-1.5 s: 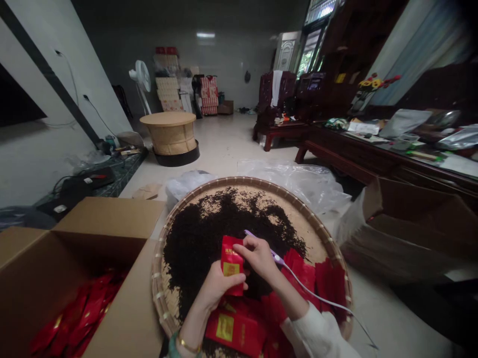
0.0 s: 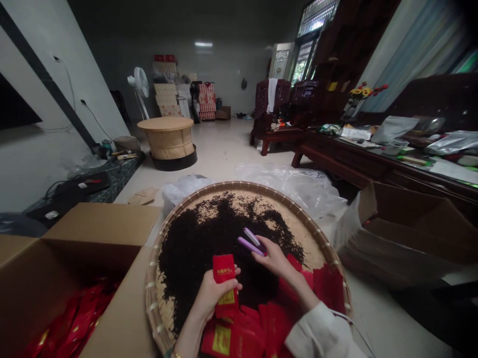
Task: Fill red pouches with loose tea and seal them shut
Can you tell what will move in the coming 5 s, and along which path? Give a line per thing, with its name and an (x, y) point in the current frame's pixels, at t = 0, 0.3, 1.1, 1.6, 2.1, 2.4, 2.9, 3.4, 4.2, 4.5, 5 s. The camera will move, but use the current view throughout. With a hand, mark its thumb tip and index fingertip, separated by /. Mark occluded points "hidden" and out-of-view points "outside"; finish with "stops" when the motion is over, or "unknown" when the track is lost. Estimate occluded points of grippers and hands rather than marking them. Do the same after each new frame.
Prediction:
red pouch with gold label: (226, 285) (229, 290) (230, 293) (232, 294) (231, 282) (231, 286) (229, 282) (229, 284) (228, 280) (233, 291) (237, 295)
purple heat sealer: (258, 248) (240, 265) (242, 265) (242, 265) (242, 258) (243, 258) (246, 254) (245, 256) (258, 248) (267, 259) (267, 259)
left hand: (239, 280)/(236, 267) (245, 285)/(241, 274) (225, 256)/(233, 257) (226, 258)/(234, 258) (216, 252)/(235, 257) (221, 257)/(242, 276) (221, 257)/(242, 274) (221, 258)/(243, 276) (228, 263)/(239, 266) (236, 269)/(244, 278) (238, 272)/(247, 291)
right hand: (252, 255)/(250, 239) (240, 270)/(233, 260) (228, 263)/(230, 263) (225, 264)/(236, 270) (226, 255)/(238, 263) (226, 253)/(239, 264) (230, 246)/(241, 262) (227, 250)/(239, 262) (246, 242)/(253, 249) (229, 253)/(233, 250) (225, 251)/(241, 264)

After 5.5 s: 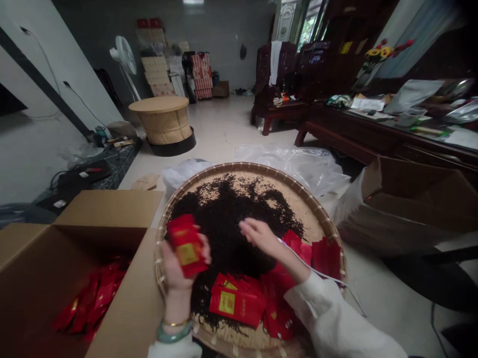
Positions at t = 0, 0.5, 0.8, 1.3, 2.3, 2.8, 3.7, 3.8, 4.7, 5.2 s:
red pouch with gold label: (237, 305) (232, 289) (232, 253) (238, 269) (238, 281) (236, 272) (209, 261) (209, 262) (214, 250) (212, 243)
handful of loose tea: hidden hidden hidden hidden hidden hidden hidden hidden (230, 216) (221, 221)
left hand: (168, 243)/(194, 232) (223, 265)/(224, 241) (231, 252)/(235, 251) (237, 271)/(240, 270) (240, 266)/(252, 264) (240, 261)/(250, 253) (203, 240)/(210, 228) (201, 240)/(211, 231) (209, 237)/(211, 226) (217, 236)/(202, 219)
right hand: (239, 227)/(242, 240) (241, 289)/(238, 290) (242, 238)/(237, 226) (240, 250)/(244, 255) (233, 298)/(229, 293) (234, 279)/(248, 292) (210, 244)/(206, 219) (204, 241)/(198, 230) (234, 203)/(226, 204) (232, 198)/(217, 204)

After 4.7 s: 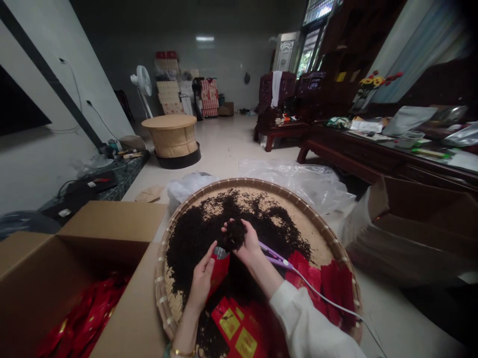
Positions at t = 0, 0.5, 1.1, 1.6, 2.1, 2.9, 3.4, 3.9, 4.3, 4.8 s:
red pouch with gold label: (220, 271) (218, 261) (215, 264) (223, 267) (228, 266) (226, 273) (231, 281) (231, 272) (233, 277) (229, 278)
handful of loose tea: (235, 234) (228, 239) (223, 247) hidden hidden hidden hidden hidden hidden hidden
left hand: (214, 255)/(215, 243) (222, 254)/(207, 235) (216, 255)/(199, 235) (212, 257)/(205, 234) unknown
right hand: (239, 219)/(232, 220) (239, 215)/(224, 221) (236, 250)/(220, 225) (227, 252)/(219, 247) (223, 250)/(230, 260) (230, 274)/(236, 266) (240, 288)/(249, 289) (237, 279)/(235, 265) (231, 275)/(236, 278) (228, 283)/(232, 278)

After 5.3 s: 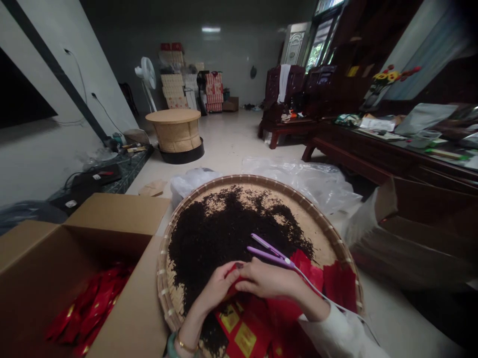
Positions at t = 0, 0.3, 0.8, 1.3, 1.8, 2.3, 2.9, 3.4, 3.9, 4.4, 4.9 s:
red pouch with gold label: (233, 282) (232, 280) (222, 279) (219, 261) (225, 267) (225, 264) (231, 281) (233, 261) (237, 269) (232, 277) (233, 281)
handful of loose tea: hidden hidden hidden (228, 230) (231, 240) (224, 255) hidden hidden hidden hidden hidden
left hand: (241, 269)/(251, 266) (231, 262)/(242, 266) (208, 258)/(229, 257) (210, 254)/(215, 242) (233, 264)/(223, 250) (235, 264)/(219, 248) (225, 266)/(221, 242) (246, 279)/(241, 272) (248, 288)/(242, 274) (240, 278)/(245, 267) (241, 284)/(247, 277)
right hand: (237, 288)/(234, 291) (228, 284)/(230, 287) (213, 259)/(208, 235) (223, 235)/(219, 230) (232, 242)/(226, 232) (235, 256)/(221, 255) (225, 253)/(226, 252) (234, 239)/(237, 244) (236, 260)/(249, 267) (253, 281)/(246, 282) (247, 289)/(244, 280)

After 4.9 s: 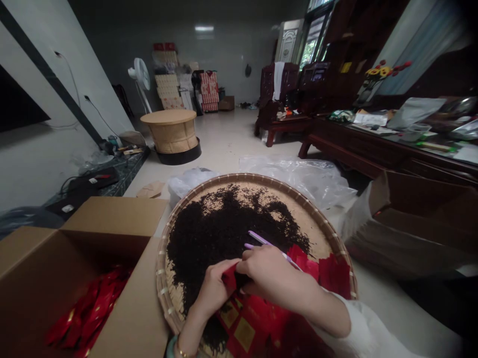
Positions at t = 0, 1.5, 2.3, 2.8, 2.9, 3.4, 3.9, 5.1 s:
purple heat sealer: (267, 247) (267, 247) (267, 247) (267, 247) (267, 247) (265, 246) (253, 248) (250, 254)
red pouch with gold label: (230, 277) (230, 265) (232, 266) (236, 281) (236, 283) (233, 274) (237, 276) (239, 286)
left hand: (238, 281)/(244, 274) (245, 275)/(238, 258) (241, 278)/(238, 266) (242, 261)/(242, 268) (248, 270)/(247, 267) (246, 265)/(243, 255) (253, 272)/(250, 264) (230, 247)/(236, 242)
right hand: (244, 285)/(241, 276) (232, 245)/(233, 248) (234, 241)/(240, 247) (224, 251)/(233, 255) (222, 253)/(232, 258) (255, 253)/(255, 234) (246, 257)/(242, 243) (235, 263)/(235, 261)

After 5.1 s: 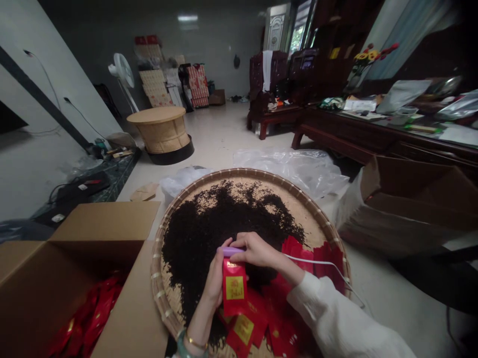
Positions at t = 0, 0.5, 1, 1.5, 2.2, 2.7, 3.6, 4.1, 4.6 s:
purple heat sealer: (240, 253) (241, 252) (241, 252) (242, 249) (242, 250) (242, 250) (242, 245) (266, 235) (266, 235)
left hand: (223, 246)/(230, 239) (245, 273)/(243, 264) (227, 248)/(232, 243) (247, 268)/(244, 266) (249, 271)/(246, 267) (248, 270)/(245, 268) (226, 248)/(243, 264) (223, 247)/(242, 264) (227, 254)/(245, 267)
right hand: (229, 261)/(229, 258) (233, 261)/(231, 252) (231, 260)/(229, 254) (232, 258)/(230, 251) (232, 257)/(231, 255) (233, 258)/(231, 255) (233, 253)/(231, 244) (228, 246)/(230, 244) (221, 250)/(235, 258)

